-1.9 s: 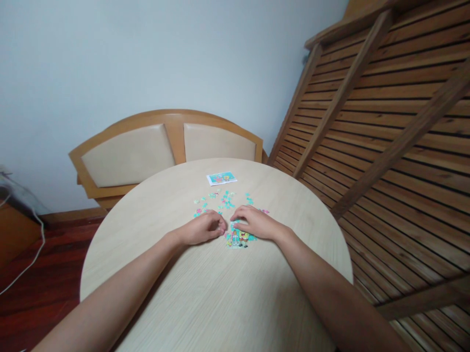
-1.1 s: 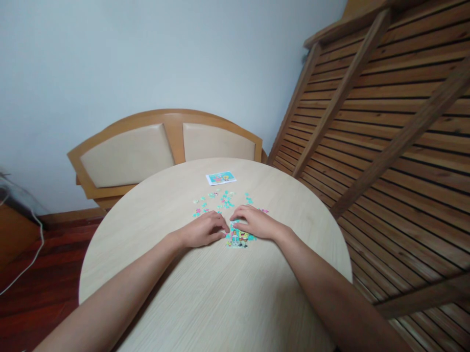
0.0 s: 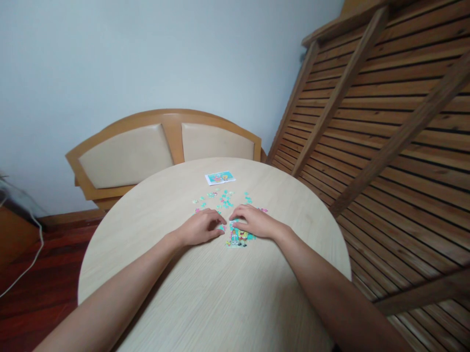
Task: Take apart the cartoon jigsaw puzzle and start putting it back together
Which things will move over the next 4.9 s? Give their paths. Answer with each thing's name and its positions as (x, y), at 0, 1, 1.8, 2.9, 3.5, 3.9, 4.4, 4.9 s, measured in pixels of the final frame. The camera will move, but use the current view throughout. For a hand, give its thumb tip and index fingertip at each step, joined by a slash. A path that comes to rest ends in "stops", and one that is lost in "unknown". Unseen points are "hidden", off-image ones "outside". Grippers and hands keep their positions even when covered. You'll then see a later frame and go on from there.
left hand: (224, 231)/(225, 227) (226, 231)/(227, 229) (230, 234)/(229, 230) (198, 208)/(197, 207) (207, 212)/(208, 211) (213, 204)/(214, 200) (214, 195)/(218, 196) (211, 198)/(217, 196)
right hand: (233, 226)/(229, 222) (233, 226)/(229, 222) (234, 226)/(230, 222) (228, 235)/(228, 229) (234, 217)/(236, 222) (248, 210)/(249, 214) (247, 215)/(248, 218) (247, 217)/(245, 219)

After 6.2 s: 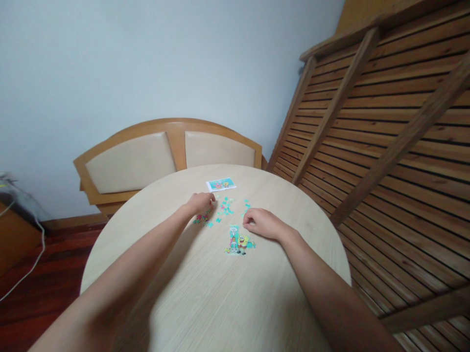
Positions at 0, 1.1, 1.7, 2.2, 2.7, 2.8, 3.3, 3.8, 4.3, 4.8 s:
pink and white puzzle piece: (215, 201) (228, 225) (228, 233) (227, 237) stops
left hand: (211, 207)/(213, 205) (230, 226)/(224, 227) (229, 238)/(229, 235) (225, 240)/(227, 235) (227, 241)/(229, 236) (227, 242)/(229, 236) (225, 246)/(230, 244) (207, 226)/(212, 221) (204, 222)/(208, 220) (207, 224)/(211, 223)
right hand: (246, 225)/(245, 227) (229, 224)/(229, 226) (228, 232)/(230, 226) (236, 234)/(232, 233) (235, 238)/(230, 237) (235, 238)/(231, 237) (239, 231)/(234, 230) (250, 223)/(249, 221) (250, 228)/(247, 227) (250, 227)/(247, 227)

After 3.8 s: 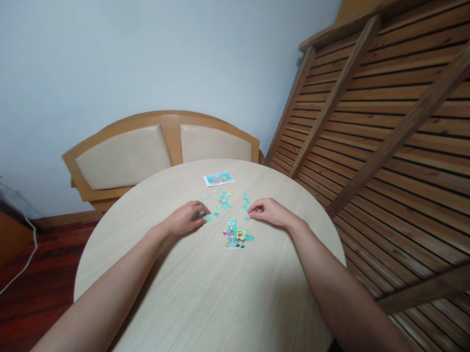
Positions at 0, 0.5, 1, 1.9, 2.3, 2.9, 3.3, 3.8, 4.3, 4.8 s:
green multicolored puzzle piece: hidden hidden hidden (206, 217) (207, 218) (219, 219) (222, 229) (222, 231) stops
left hand: (206, 220)/(210, 215) (203, 216)/(207, 214) (205, 217)/(210, 217) (207, 218)/(209, 218) (207, 218)/(205, 219) (218, 218)/(220, 221) (224, 225)/(227, 229) (223, 229)/(225, 232) stops

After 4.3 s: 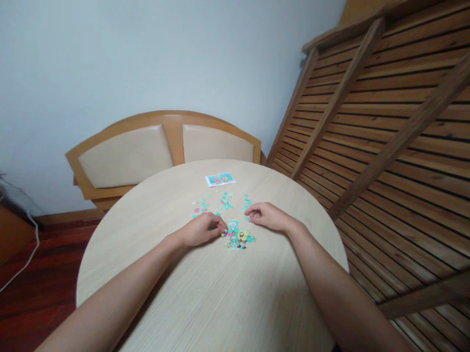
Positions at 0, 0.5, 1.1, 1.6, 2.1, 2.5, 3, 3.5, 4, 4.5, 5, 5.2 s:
green multicolored puzzle piece: (224, 233) (223, 234) (222, 230) (220, 230) (217, 228) (221, 234) (225, 229) (224, 236) (224, 240) stops
left hand: (225, 231)/(226, 235) (224, 232)/(225, 236) (220, 229)/(224, 231) (218, 228)/(220, 232) (213, 226)/(218, 228) (220, 236)/(219, 238) (226, 228)/(222, 229) (226, 238)/(222, 237) (220, 245)/(219, 244) (221, 246)/(219, 245) (223, 250)/(222, 246) (225, 245)/(225, 245)
right hand: (250, 220)/(244, 216) (250, 218)/(245, 216) (252, 216)/(246, 215) (255, 214)/(250, 213) (251, 221)/(248, 219) (250, 221)/(246, 218) (227, 232)/(229, 234) (227, 237)/(232, 241) (232, 247)/(229, 243) stops

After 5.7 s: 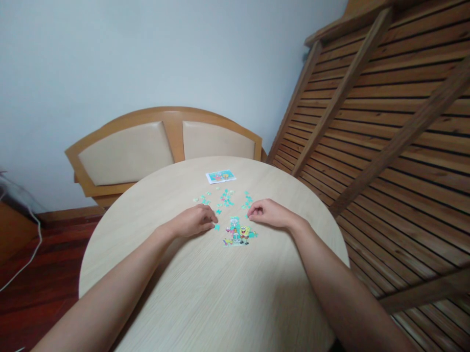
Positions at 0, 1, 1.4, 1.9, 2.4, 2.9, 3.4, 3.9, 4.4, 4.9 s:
pink puzzle piece: (198, 207) (198, 207) (198, 207) (196, 207) (199, 210) (212, 213) (226, 230) (227, 234) stops
left hand: (215, 226)/(217, 227) (205, 218)/(209, 217) (192, 210)/(194, 211) (197, 208)/(196, 209) (199, 210)/(198, 209) (210, 213)/(210, 215) (225, 231)/(226, 233) (226, 235)/(225, 238) (224, 235)/(225, 238) (217, 225)/(220, 221)
right hand: (250, 220)/(247, 221) (258, 214)/(255, 214) (263, 210)/(262, 208) (260, 211)/(258, 210) (260, 211)/(257, 209) (254, 213)/(251, 210) (234, 236)/(231, 228) (235, 235)/(231, 227) (235, 234)/(231, 226) (253, 212)/(251, 210)

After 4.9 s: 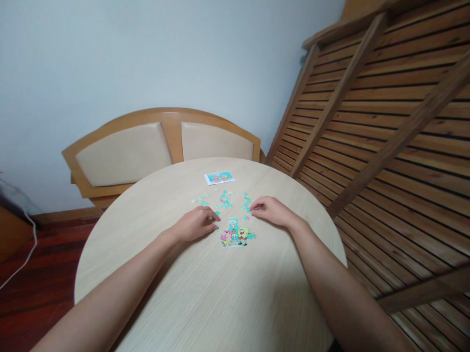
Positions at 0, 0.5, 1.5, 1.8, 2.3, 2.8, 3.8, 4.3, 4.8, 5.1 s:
turquoise and pink puzzle piece: (246, 218) (246, 218) (247, 217) (246, 217) (242, 216) (230, 223) (228, 227) (224, 225) (223, 225) (221, 229)
left hand: (216, 226)/(219, 222) (223, 233)/(225, 226) (226, 244)/(230, 229) (225, 245)/(230, 230) (227, 239)/(229, 228) (229, 221)/(230, 223) (224, 226)/(227, 228) (222, 222)/(222, 226) (221, 221)/(220, 225) (219, 226)/(219, 230)
right hand: (252, 212)/(250, 211) (248, 218)/(247, 217) (249, 220)/(248, 218) (250, 221)/(246, 218) (244, 220)/(241, 218) (231, 227)/(231, 224) (236, 231)/(234, 229) stops

